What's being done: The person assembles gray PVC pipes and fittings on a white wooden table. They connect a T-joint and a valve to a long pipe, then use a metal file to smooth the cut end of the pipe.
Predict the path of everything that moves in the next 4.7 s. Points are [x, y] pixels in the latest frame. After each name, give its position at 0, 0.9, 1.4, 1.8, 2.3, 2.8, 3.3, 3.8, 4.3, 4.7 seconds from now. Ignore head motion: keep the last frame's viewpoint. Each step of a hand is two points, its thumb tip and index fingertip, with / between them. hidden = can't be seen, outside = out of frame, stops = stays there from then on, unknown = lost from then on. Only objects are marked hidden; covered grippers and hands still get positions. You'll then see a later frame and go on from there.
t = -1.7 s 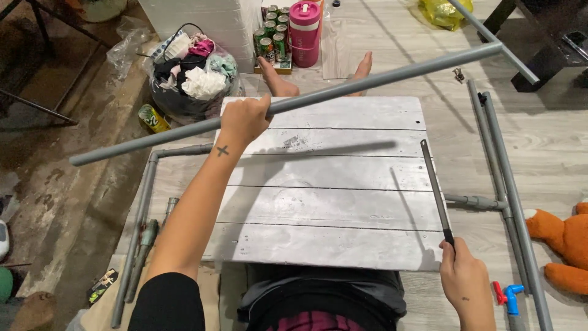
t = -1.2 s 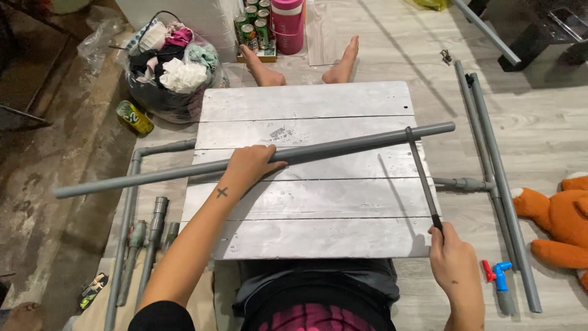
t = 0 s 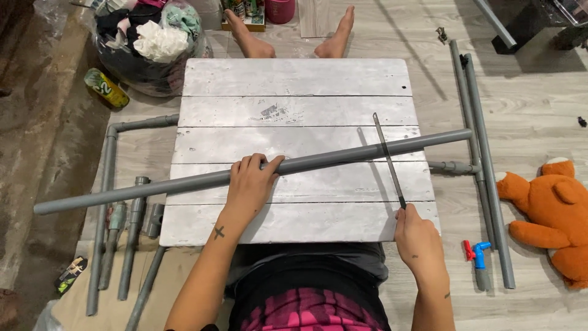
long gray PVC pipe: [254, 172] [252, 180] [244, 208] [254, 217] [240, 218] [237, 224] [242, 221] [240, 221] [245, 218] [244, 219]
hacksaw blade with black grip: [390, 162] [394, 169] [359, 184] [330, 190] [326, 189] stops
left hand: [276, 176]/[280, 156] [338, 168]/[356, 148] [300, 196]/[320, 168] [273, 214]/[290, 182] [262, 188]/[258, 179] [297, 197]/[290, 174] [236, 180]/[236, 176] [292, 196]/[284, 181] [270, 191]/[269, 191] [254, 192]/[251, 189]
right hand: [400, 215]/[404, 222] [407, 221]/[408, 231] [382, 236]/[386, 244] [358, 241]/[364, 245] [351, 241]/[358, 247] stops

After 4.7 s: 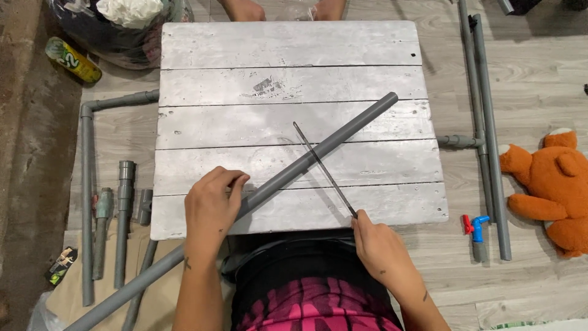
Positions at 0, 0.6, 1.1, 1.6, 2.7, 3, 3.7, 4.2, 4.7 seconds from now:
long gray PVC pipe: [237, 210] [237, 210] [237, 211] [231, 213] [225, 220] [224, 221] [223, 220] [227, 215] [232, 213]
left hand: [246, 180]/[243, 177] [259, 184]/[258, 185] [161, 178]/[160, 173] [254, 189]/[242, 166] [289, 188]/[283, 167] [299, 178]/[293, 158] stops

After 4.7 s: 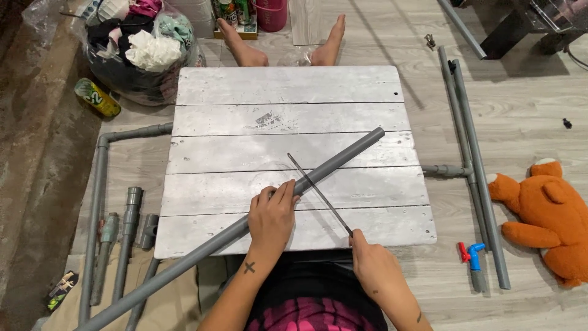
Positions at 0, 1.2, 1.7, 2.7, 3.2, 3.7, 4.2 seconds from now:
long gray PVC pipe: [235, 230] [227, 232] [229, 231] [209, 194] [207, 180] [213, 177] [216, 178]
hacksaw blade with black grip: [320, 194] [320, 190] [307, 169] [334, 150] [338, 151] [333, 151] [323, 155]
left hand: [296, 197]/[290, 179] [295, 197]/[291, 179] [300, 193]/[295, 179] [298, 151]/[300, 134] [297, 157]/[310, 140] stops
right hand: [351, 244]/[356, 245] [350, 242]/[353, 240] [338, 218]/[337, 222] [359, 199]/[356, 191] [360, 199]/[357, 190] [357, 198]/[354, 189] [351, 200]/[347, 189]

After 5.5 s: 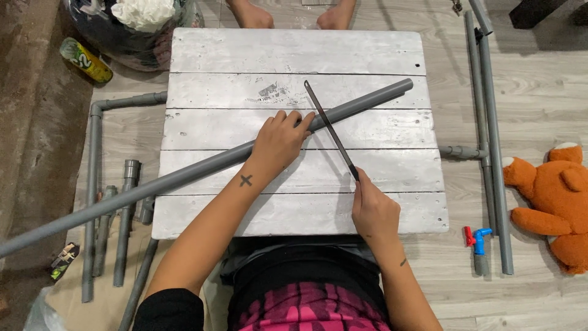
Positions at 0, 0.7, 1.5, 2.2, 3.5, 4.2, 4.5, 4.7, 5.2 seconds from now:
long gray PVC pipe: [213, 165] [200, 176] [190, 173] [180, 176] [185, 170] stops
hacksaw blade with black grip: [332, 131] [329, 126] [318, 108] [313, 106] [315, 107] [318, 109] [315, 105] [330, 135] [311, 97]
right hand: [359, 182]/[357, 169] [358, 181]/[356, 185] [344, 164]/[346, 169] [343, 164]/[342, 166] [344, 163]/[344, 169] [342, 166]/[343, 171] [339, 163]/[340, 166] [352, 192]/[354, 199] [337, 152]/[337, 158]

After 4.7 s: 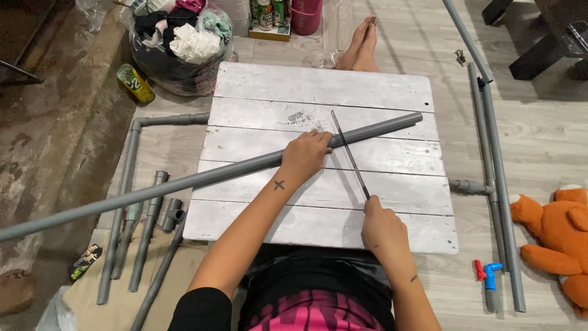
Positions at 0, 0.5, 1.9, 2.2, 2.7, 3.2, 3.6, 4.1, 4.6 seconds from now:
hacksaw blade with black grip: [350, 154] [335, 120] [347, 146] [333, 116] [347, 143] [336, 123] [344, 141] [335, 114] [347, 147]
right hand: [369, 207]/[369, 214] [356, 170]/[355, 176] [367, 192]/[369, 202] [350, 161]/[352, 171] [365, 189]/[365, 202] [354, 168]/[356, 179] [359, 188]/[360, 199] [350, 160]/[352, 170] [361, 195]/[362, 206]

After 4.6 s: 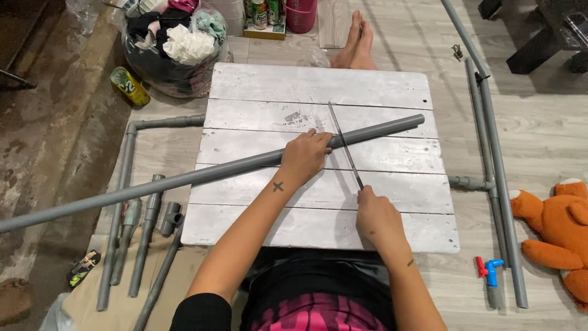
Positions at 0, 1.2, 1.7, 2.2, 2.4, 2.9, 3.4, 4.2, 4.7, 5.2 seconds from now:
hacksaw blade with black grip: [345, 145] [328, 110] [352, 116] [349, 117] [348, 117] [340, 122] [339, 124] [338, 122] [338, 126] [338, 132]
left hand: [327, 147]/[330, 135] [328, 146]/[330, 133] [328, 145]/[333, 131] [327, 146]/[340, 141] [327, 147]/[338, 144] [328, 140]/[328, 138] [322, 138]/[324, 134] [330, 146]/[332, 133] stops
right hand: [361, 193]/[363, 205] [345, 154]/[348, 165] [367, 166]/[362, 177] [365, 166]/[360, 177] [365, 167]/[360, 177] [360, 168]/[360, 183] [359, 167]/[360, 183] [356, 167]/[356, 182] [356, 172]/[356, 185] [352, 179]/[352, 192]

